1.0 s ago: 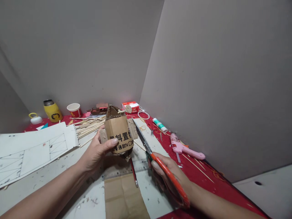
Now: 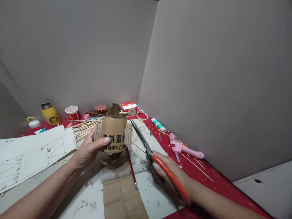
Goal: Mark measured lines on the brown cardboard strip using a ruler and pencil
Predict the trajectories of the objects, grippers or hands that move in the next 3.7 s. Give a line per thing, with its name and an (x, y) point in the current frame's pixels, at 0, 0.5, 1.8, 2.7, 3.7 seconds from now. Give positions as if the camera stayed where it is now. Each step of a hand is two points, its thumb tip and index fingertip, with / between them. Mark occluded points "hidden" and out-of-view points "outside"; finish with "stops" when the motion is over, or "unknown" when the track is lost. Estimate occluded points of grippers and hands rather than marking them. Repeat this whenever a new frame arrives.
cardboard model boat: (114, 132) (114, 132) (109, 128) (108, 128) (118, 141)
scissors with orange and green handles: (155, 160) (155, 163) (157, 159) (155, 172) hidden
left hand: (110, 138)/(107, 120) (109, 137)/(109, 121) (105, 131)/(104, 118) (100, 128)/(104, 120) (106, 136)/(114, 136)
right hand: (151, 162)/(156, 170) (151, 164)/(158, 173) (153, 162)/(155, 167) (154, 181)/(156, 181) unknown

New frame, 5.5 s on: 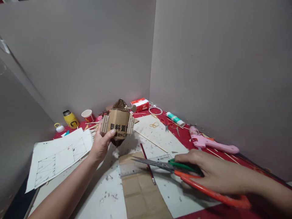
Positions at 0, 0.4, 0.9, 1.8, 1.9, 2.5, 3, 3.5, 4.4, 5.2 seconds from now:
cardboard model boat: (119, 123) (118, 124) (117, 123) (116, 123) (117, 123) (123, 127) (136, 136) (135, 142) (130, 136) (136, 132)
scissors with orange and green handles: hidden hidden (176, 148) (177, 138) (176, 137) (182, 138) stops
left hand: (116, 129)/(109, 116) (122, 134)/(106, 115) (120, 133)/(103, 115) (111, 124)/(114, 122) (110, 124)/(114, 121) (122, 136)/(110, 119) (137, 147)/(117, 124) (116, 128)/(115, 122) (115, 129)/(120, 128) (117, 127)/(125, 126)

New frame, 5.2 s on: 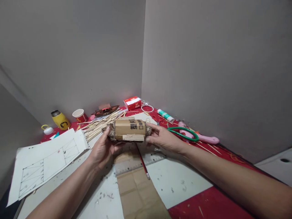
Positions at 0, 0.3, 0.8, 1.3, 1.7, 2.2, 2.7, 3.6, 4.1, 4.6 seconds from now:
cardboard model boat: (130, 130) (131, 126) (120, 121) (122, 122) (127, 124) (130, 127) (125, 123) (133, 129) (140, 119) (142, 117)
left hand: (110, 126)/(118, 125) (120, 133)/(121, 128) (108, 126)/(111, 125) (111, 128)/(113, 125) (115, 132)/(115, 130) (117, 134)/(119, 129) (116, 132)/(114, 127) (123, 138)/(123, 130) (121, 135)/(121, 127) (121, 135)/(121, 133)
right hand: (144, 140)/(136, 124) (146, 132)/(139, 124) (144, 131)/(141, 124) (146, 127)/(143, 125) (144, 135)/(137, 119) (145, 138)/(137, 120) (154, 122)/(150, 110) (149, 123)/(141, 121) (156, 116)/(144, 115) (157, 115)/(146, 113)

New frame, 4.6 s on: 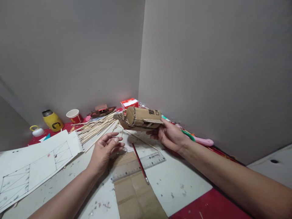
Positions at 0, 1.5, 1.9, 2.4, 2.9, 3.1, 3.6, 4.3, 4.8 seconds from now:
cardboard model boat: (140, 119) (136, 126) (137, 123) (137, 126) (136, 127) (134, 126) (132, 124) (133, 124) (126, 121)
left hand: (120, 137)/(118, 134) (123, 140)/(120, 143) (113, 133)/(111, 128) (117, 135)/(112, 126) (117, 136)/(112, 130) (116, 134)/(110, 131) (116, 134)/(111, 131) (114, 133)/(110, 125) (115, 133)/(106, 123)
right hand: (155, 117)/(144, 115) (150, 122)/(141, 122) (153, 120)/(143, 119) (152, 120)/(143, 121) (151, 120)/(144, 124) (152, 120)/(144, 124) (149, 130)/(143, 123) (149, 130)/(143, 121) (152, 123)/(146, 115)

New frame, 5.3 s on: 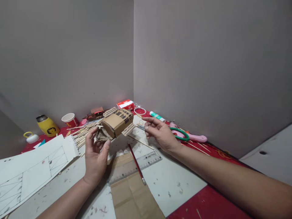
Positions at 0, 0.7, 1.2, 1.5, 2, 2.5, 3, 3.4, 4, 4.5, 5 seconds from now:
cardboard model boat: (116, 123) (121, 126) (120, 126) (116, 124) (115, 122) (125, 126) (127, 127) (127, 127) (120, 125) (122, 126) (123, 127)
left hand: (109, 139)/(99, 128) (113, 144)/(102, 131) (112, 144)/(101, 131) (109, 139)/(99, 129) (106, 135)/(97, 127) (111, 138)/(106, 129) (113, 138)/(108, 131) (113, 137)/(108, 135) (109, 135)/(103, 129) (111, 137)/(103, 126) (111, 137)/(103, 126)
right hand: (143, 127)/(143, 119) (142, 129)/(141, 123) (144, 128)/(142, 121) (144, 130)/(142, 121) (144, 127)/(143, 123) (140, 136)/(137, 118) (139, 139)/(138, 123) (138, 140)/(139, 124) (145, 130)/(148, 109) (145, 158)/(138, 150) (151, 122)/(147, 114)

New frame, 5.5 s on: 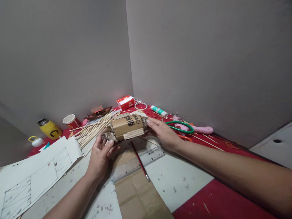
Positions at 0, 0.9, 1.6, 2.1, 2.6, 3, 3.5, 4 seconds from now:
left hand: (113, 139)/(109, 131) (111, 137)/(108, 135) (114, 138)/(109, 132) (115, 139)/(111, 136) (118, 141)/(110, 129) stops
right hand: (144, 120)/(136, 122) (144, 122)/(136, 121) (140, 139)/(135, 121) (140, 138)/(135, 121) (142, 139)/(134, 122) (142, 139)/(134, 123) (140, 141)/(132, 124) (140, 142)/(132, 125)

